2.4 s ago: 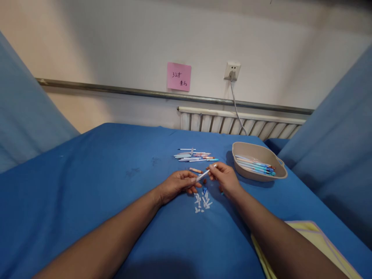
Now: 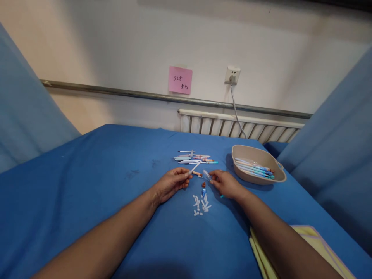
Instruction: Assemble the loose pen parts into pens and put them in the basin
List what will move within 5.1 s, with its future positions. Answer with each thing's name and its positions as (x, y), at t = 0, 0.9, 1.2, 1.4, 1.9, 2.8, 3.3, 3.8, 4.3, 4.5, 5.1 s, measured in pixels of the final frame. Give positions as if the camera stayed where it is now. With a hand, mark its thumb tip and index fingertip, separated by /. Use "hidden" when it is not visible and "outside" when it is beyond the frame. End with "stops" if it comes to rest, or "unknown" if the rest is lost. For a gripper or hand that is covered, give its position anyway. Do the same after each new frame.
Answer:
translucent pen barrel: (191, 171) (200, 176) (200, 176) (199, 177) (197, 181) (197, 183) (197, 183) (193, 183) (193, 183) (195, 182) (192, 182)
pale pen top: (208, 175) (219, 164) (218, 165) (213, 170) hidden hidden hidden hidden hidden hidden hidden
left hand: (191, 175)/(190, 174) (196, 180)/(195, 180) (196, 180)/(196, 180) (195, 180)/(196, 180) (195, 182)/(194, 181) stops
right hand: (210, 182)/(207, 177) (214, 167)/(219, 162) (211, 170)/(217, 162) (206, 175)/(210, 169) (204, 182)/(203, 183) (202, 188)/(201, 184) (202, 185)/(201, 184) (202, 185)/(199, 184) (201, 186)/(198, 177) stops

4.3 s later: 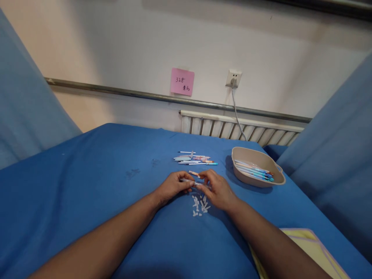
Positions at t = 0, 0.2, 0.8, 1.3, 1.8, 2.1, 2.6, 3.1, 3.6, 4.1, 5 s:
translucent pen barrel: (193, 183) (195, 182) (192, 182) (195, 179) (193, 176) (197, 175) (243, 158) (241, 161) hidden hidden hidden
white pen refill: hidden hidden hidden hidden hidden hidden hidden hidden (193, 161) (196, 166) (203, 165)
left hand: (196, 184)/(194, 183) (196, 182)/(194, 182) (196, 183)/(194, 183) (193, 175)/(193, 178) (187, 170)/(187, 174) (195, 170)/(194, 175) (189, 165)/(188, 168) (185, 164)/(184, 166) (183, 163)/(184, 162) (194, 174)/(195, 174) (188, 171)/(191, 172)
right hand: (201, 187)/(198, 178) (202, 187)/(198, 181) (201, 185)/(198, 180) (201, 182)/(201, 177) (203, 177)/(201, 180) (202, 180)/(201, 180) (247, 163)/(247, 163) (246, 163)/(245, 164) (204, 166)/(202, 164) (201, 168)/(197, 167) (207, 169)/(208, 170)

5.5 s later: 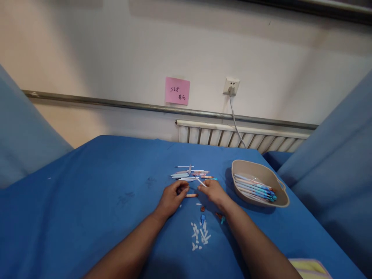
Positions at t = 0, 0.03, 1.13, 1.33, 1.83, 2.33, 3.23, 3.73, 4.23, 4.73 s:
white pen refill: (202, 184) (202, 181) (203, 179) (203, 178) (199, 181) (202, 180) (201, 181) (202, 180) (196, 185) (193, 182)
left hand: (189, 189)/(190, 186) (190, 190)/(190, 186) (190, 191)/(190, 191) (199, 213)/(197, 209) (200, 209)/(201, 210) (186, 184)/(184, 183) (189, 187)/(188, 186) (188, 187)/(187, 186) (188, 186)/(186, 186) (191, 192)/(190, 186)
right hand: (199, 188)/(201, 192) (198, 187)/(200, 191) (199, 183)/(204, 188) (203, 177)/(203, 185) (201, 180)/(203, 182) (206, 177)/(205, 178) (205, 176)/(203, 179) (207, 176)/(205, 180) (196, 184)/(198, 187) (192, 189)/(193, 184)

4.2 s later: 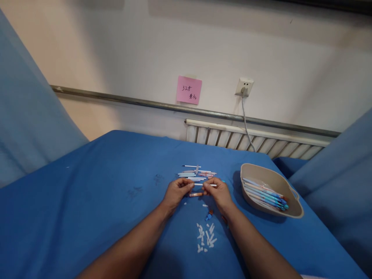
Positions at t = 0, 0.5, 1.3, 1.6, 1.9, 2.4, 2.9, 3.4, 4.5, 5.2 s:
white pen refill: (204, 184) (201, 182) (197, 178) (197, 178) (196, 178) (196, 178) (196, 179) (197, 187) stops
left hand: (195, 185)/(193, 185) (198, 191)/(197, 185) (186, 181)/(190, 177) (185, 184)/(191, 179) (185, 182)/(190, 178) (182, 179)/(186, 175) (185, 183)/(190, 180) (190, 188)/(194, 186) (189, 187)/(190, 187) (187, 182)/(189, 181)
right hand: (204, 184)/(205, 187) (199, 188)/(200, 183) (208, 182)/(206, 177) (208, 182)/(206, 177) (208, 182)/(206, 177) (208, 183)/(206, 177) (208, 182)/(206, 178) (208, 182)/(206, 177) (208, 183)/(206, 179) (206, 188)/(200, 183)

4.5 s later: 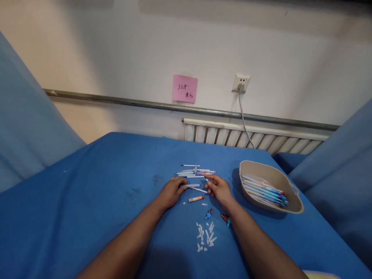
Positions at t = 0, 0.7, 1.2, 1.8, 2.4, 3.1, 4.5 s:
white pen refill: (198, 189) (195, 188) (195, 188) (199, 190) (204, 194) (195, 188) (196, 188)
translucent pen barrel: (192, 185) (191, 182) (191, 182) (194, 187) (192, 185) (185, 179) (178, 175)
left hand: (187, 187)/(189, 187) (185, 182)/(187, 181) (185, 182)/(187, 182) (196, 187)/(194, 186) (193, 183)/(191, 186) (184, 175)/(182, 181) (181, 176)/(180, 176)
right hand: (207, 182)/(204, 178) (205, 187)/(199, 182) (205, 187)/(198, 184) (205, 180)/(202, 187) (203, 179)/(201, 187) (198, 189)/(199, 189) (202, 186)/(201, 184)

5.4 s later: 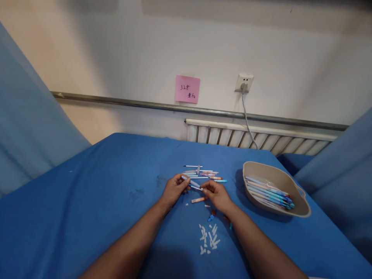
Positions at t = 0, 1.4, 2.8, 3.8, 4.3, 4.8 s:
orange pen top: (199, 200) hidden (211, 191) (220, 186) stops
translucent pen barrel: (191, 181) (213, 201) (189, 189) (200, 186) (203, 189) (206, 192)
left hand: (191, 180)/(189, 181) (210, 207)/(214, 205) (192, 186)/(196, 185) (199, 193)/(201, 191) (201, 195)/(203, 193) (203, 198)/(206, 195)
right hand: (202, 190)/(201, 189) (238, 164)/(226, 170) (212, 187)/(211, 185) (221, 181)/(216, 177) (221, 183)/(221, 184) (219, 186)/(219, 186)

